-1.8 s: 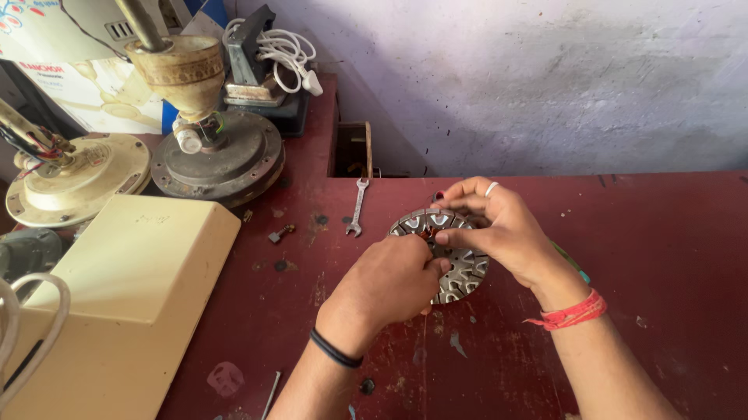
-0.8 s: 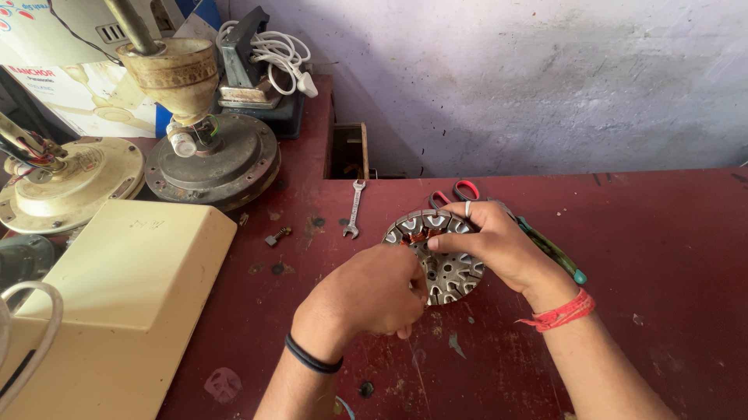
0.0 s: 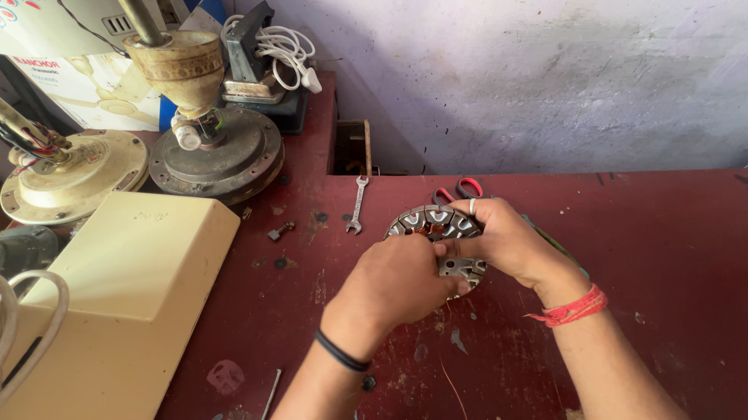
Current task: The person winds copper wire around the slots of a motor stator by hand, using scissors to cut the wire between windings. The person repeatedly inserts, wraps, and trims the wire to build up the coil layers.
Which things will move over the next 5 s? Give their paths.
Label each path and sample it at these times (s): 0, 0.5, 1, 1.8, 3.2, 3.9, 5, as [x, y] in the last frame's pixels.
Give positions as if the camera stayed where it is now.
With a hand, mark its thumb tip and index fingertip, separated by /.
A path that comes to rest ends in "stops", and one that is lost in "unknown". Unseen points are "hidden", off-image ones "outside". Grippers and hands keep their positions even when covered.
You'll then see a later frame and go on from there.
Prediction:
round metal motor stator: [436, 252] [435, 251] [428, 235] stops
thin copper wire: [448, 376] [439, 383] [442, 369] [433, 312] [426, 325] [429, 318] [411, 323]
left hand: [466, 289]/[430, 282] [446, 272]/[427, 271] [438, 252]/[427, 259] [422, 257]/[419, 270] [422, 215]/[419, 196] [424, 213]/[416, 199] [420, 211]/[403, 188]
right hand: [434, 252]/[431, 236] [445, 259]/[437, 235] [433, 234]/[432, 199] [430, 235]/[437, 204] [436, 214]/[442, 194] [436, 237]/[449, 228] outside

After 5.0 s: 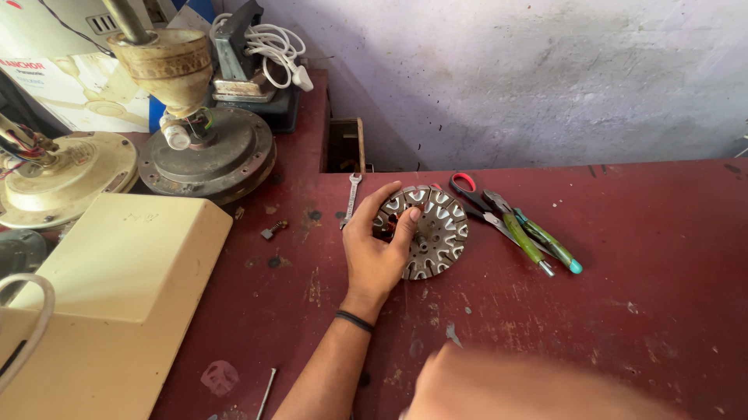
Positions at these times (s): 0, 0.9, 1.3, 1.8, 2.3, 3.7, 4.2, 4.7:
thin copper wire: [408, 321] [460, 333] [429, 196] [422, 185] [446, 319] [429, 227] [430, 361] [418, 343]
left hand: [415, 209]/[398, 187] [414, 236]/[423, 220] [415, 226]/[417, 189] [413, 221]/[410, 188] [416, 209]/[403, 189] [413, 219]/[411, 212] [416, 216]/[406, 190] [418, 220]/[410, 194]
right hand: outside [447, 260]/[443, 263] [433, 194]/[431, 187] [429, 218]/[433, 203] [439, 211]/[433, 197] [436, 250]/[436, 248] [410, 294]/[410, 294] unknown

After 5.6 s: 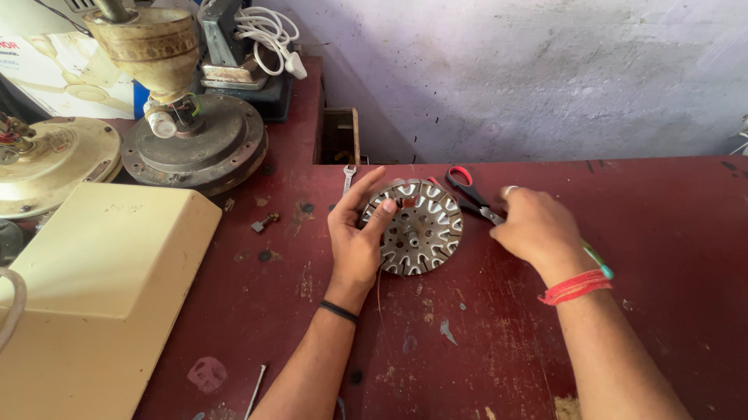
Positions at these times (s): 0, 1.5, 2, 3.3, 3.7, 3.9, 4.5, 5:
round metal motor stator: [413, 228] [420, 226] [418, 226] [413, 228] [414, 228] [410, 230] [416, 229] [378, 253]
red and black scissors: [484, 210] [502, 136] [505, 150] [484, 161] [488, 158] [469, 187] [465, 145] [418, 162]
left hand: [394, 201]/[385, 172] [416, 202]/[414, 178] [414, 201]/[410, 180] [412, 199]/[405, 186] [414, 203]/[406, 186] [410, 203]/[401, 189] [400, 202]/[394, 187] [362, 216]/[400, 192]
right hand: [504, 229]/[501, 207] [458, 161]/[459, 165] [449, 179]/[442, 184] [432, 189]/[428, 184] [438, 185]/[432, 184] [433, 196]/[430, 194] [455, 180]/[450, 194] [439, 193]/[416, 212]

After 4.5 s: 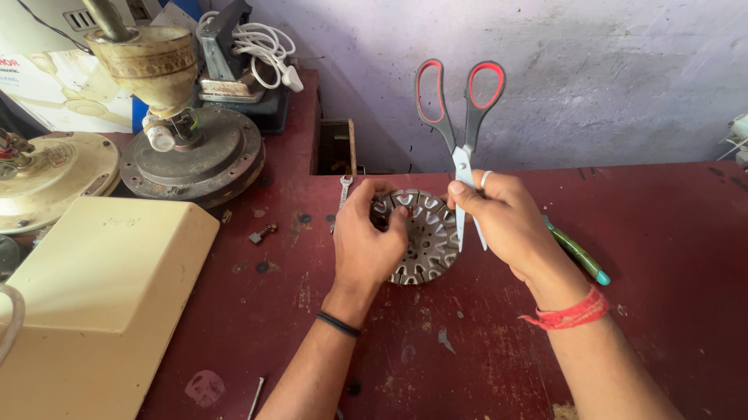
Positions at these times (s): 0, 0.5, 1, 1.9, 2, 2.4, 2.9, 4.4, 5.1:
round metal motor stator: [415, 236] [378, 260] [373, 258] [367, 258] [367, 259] [362, 256] [376, 264] [410, 237] [415, 236]
red and black scissors: [462, 152] [416, 169] [477, 164] [460, 201] [460, 190] [459, 197] [454, 171] [474, 218] [474, 218]
thin copper wire: [387, 352] [387, 352] [387, 352] [387, 352] [387, 352] [387, 352] [387, 352] [387, 352] [419, 258]
left hand: [399, 209]/[393, 195] [361, 224]/[398, 199] [355, 223]/[384, 202] [345, 222]/[373, 200] [348, 223]/[375, 200] [346, 221]/[372, 199] [364, 223]/[395, 205] [395, 208]/[382, 197] [398, 239]/[427, 212]
right hand: [453, 186]/[448, 200] [436, 200]/[414, 219] [428, 195]/[417, 199] [406, 216]/[396, 219] [411, 207]/[404, 213] [406, 211]/[399, 221] [412, 205]/[403, 216] [486, 243]/[511, 237] [426, 270]/[434, 277]

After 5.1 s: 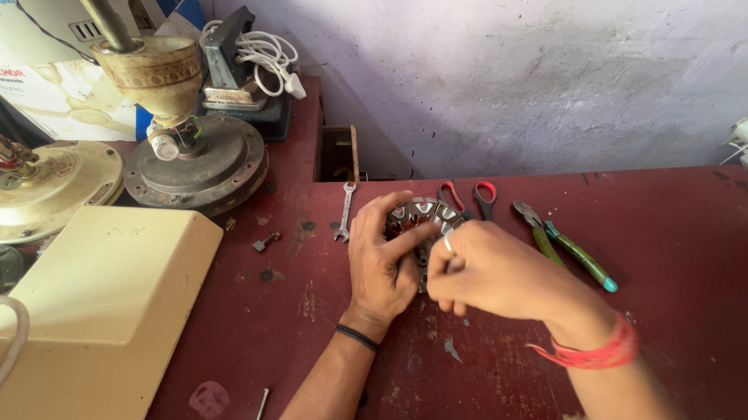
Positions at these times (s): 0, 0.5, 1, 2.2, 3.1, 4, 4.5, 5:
thin copper wire: [428, 268] [456, 363] [423, 349] [415, 214] [433, 251] [424, 261] [396, 304] hidden
left hand: [405, 248]/[434, 221] [417, 245]/[415, 205] [416, 226]/[413, 201] [400, 230]/[404, 198] [416, 225]/[414, 219] [417, 226]/[410, 206] [418, 228]/[403, 193] [417, 227]/[407, 204]
right hand: [434, 279]/[442, 287] [439, 199]/[441, 197] [421, 218]/[418, 194] [423, 240]/[416, 207] [439, 257]/[445, 257] [433, 266]/[432, 265] [412, 329]/[403, 331] unknown

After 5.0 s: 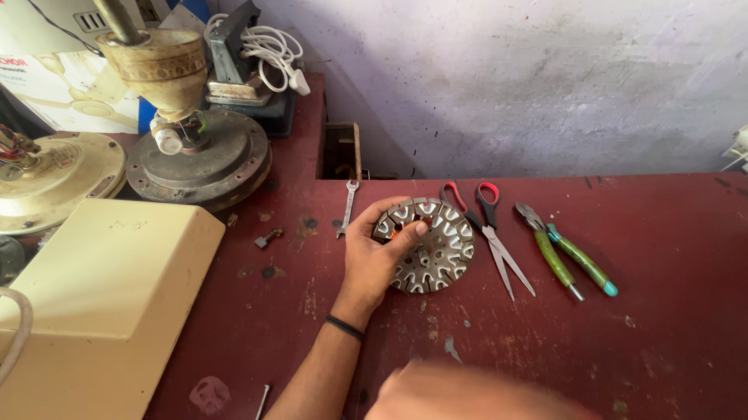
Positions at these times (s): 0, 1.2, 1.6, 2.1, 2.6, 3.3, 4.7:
round metal motor stator: [423, 245] [425, 247] [424, 243] [421, 241] [429, 241] [425, 265] [417, 245]
thin copper wire: hidden [383, 360] [383, 360] [383, 360] [383, 360] [396, 390] outside
left hand: [425, 226]/[414, 203] [424, 222]/[417, 206] [422, 220]/[415, 204] [415, 218]/[404, 196] [438, 235]/[387, 193] [392, 379]/[415, 360] [350, 290]/[335, 268]

